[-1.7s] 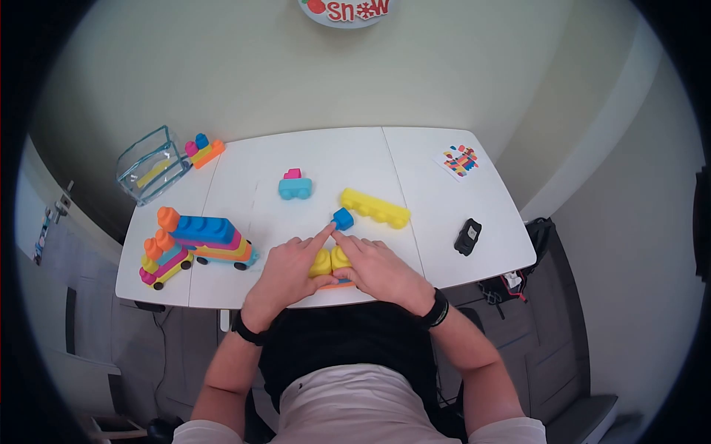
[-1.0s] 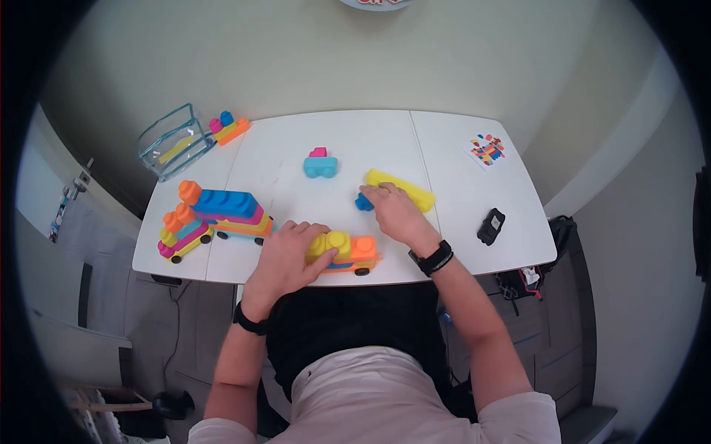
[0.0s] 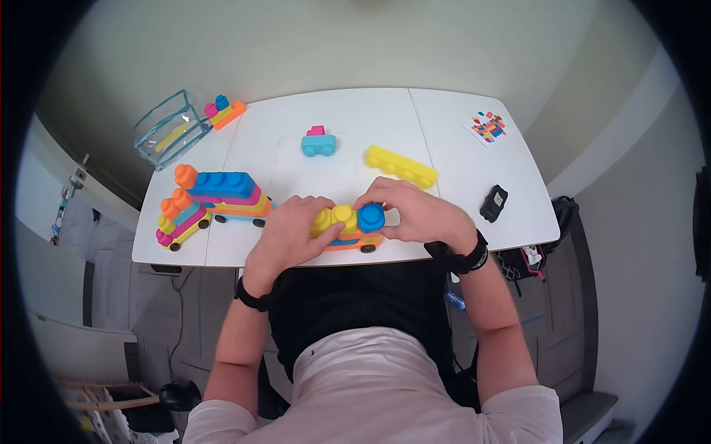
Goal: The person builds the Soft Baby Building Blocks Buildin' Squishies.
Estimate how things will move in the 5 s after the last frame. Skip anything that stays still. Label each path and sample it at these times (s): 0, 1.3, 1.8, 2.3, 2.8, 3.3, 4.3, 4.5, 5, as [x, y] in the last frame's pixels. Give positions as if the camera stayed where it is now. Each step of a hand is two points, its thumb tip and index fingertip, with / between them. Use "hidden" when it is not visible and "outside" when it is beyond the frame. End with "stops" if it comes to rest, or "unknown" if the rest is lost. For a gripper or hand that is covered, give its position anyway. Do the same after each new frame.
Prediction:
small dark blue block: [371, 218] [378, 217] [378, 217] [378, 217] [378, 217] [378, 217] [383, 225] [404, 222] [441, 222]
long yellow four-stud block: [401, 166] [401, 165] [369, 136] [350, 184] [339, 184] [345, 206] [347, 207] [368, 204] [407, 204]
block wagon with orange wheeled base: [344, 235] [346, 235] [346, 235] [346, 235] [346, 235] [346, 235] [348, 237] [366, 235] [403, 234]
left hand: [340, 224]/[329, 205] [333, 216]/[329, 176] [318, 198]/[301, 146] [309, 199]/[300, 143] [308, 209]/[301, 171] [314, 216]/[312, 190] [317, 212]/[318, 190] [335, 202]/[335, 184] [339, 142]/[316, 121]
right hand: [382, 228]/[357, 205] [431, 185]/[439, 167] [414, 169]/[417, 150] [412, 195]/[399, 198] [396, 195]/[392, 154] [395, 212]/[395, 193] [396, 213]/[396, 190] [418, 210]/[417, 188] [458, 214]/[467, 191]

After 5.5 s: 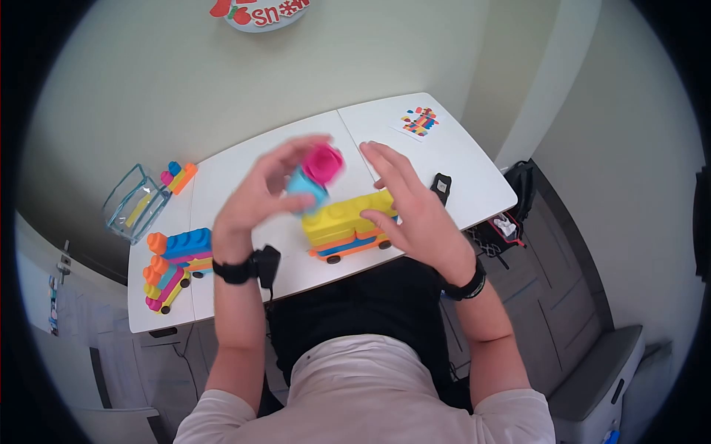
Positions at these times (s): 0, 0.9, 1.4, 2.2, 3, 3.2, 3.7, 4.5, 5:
small dark blue block: [380, 223] [380, 223] [380, 223] [380, 223] [338, 234] [345, 227] [342, 228] [339, 233] [337, 233]
long yellow four-stud block: [348, 216] [348, 216] [348, 216] [348, 216] [302, 234] [309, 226] [307, 228] [304, 230] [302, 230]
light blue two-stud block: [306, 191] [265, 204] [289, 210] [291, 218] [295, 216] [305, 208] stops
small pink block: [322, 164] [373, 168] [368, 183] [334, 199] [333, 204] [343, 197] [344, 199] [341, 202] [340, 204]
block wagon with orange wheeled base: [352, 244] [352, 244] [352, 244] [352, 244] [310, 253] [316, 248] [313, 248] [308, 251] [306, 252]
block train with blue-topped wagon and engine: [182, 258] [182, 258] [182, 258] [182, 258] [182, 258] [193, 257] [199, 254] [216, 251] [219, 252]
left hand: [315, 200]/[323, 139] [285, 213]/[255, 176] [300, 222]/[285, 191] [301, 229]/[291, 199] [222, 244]/[207, 197] [206, 253]/[195, 212] [212, 245]/[210, 218] [230, 244]/[228, 214] [236, 248]/[235, 216]
right hand: [371, 209]/[366, 161] [363, 175]/[382, 166] [357, 191]/[367, 157] [336, 208]/[342, 178] [330, 214]/[337, 189] [338, 206]/[347, 181] [340, 207]/[348, 181] [336, 211]/[346, 184] [335, 212]/[344, 185]

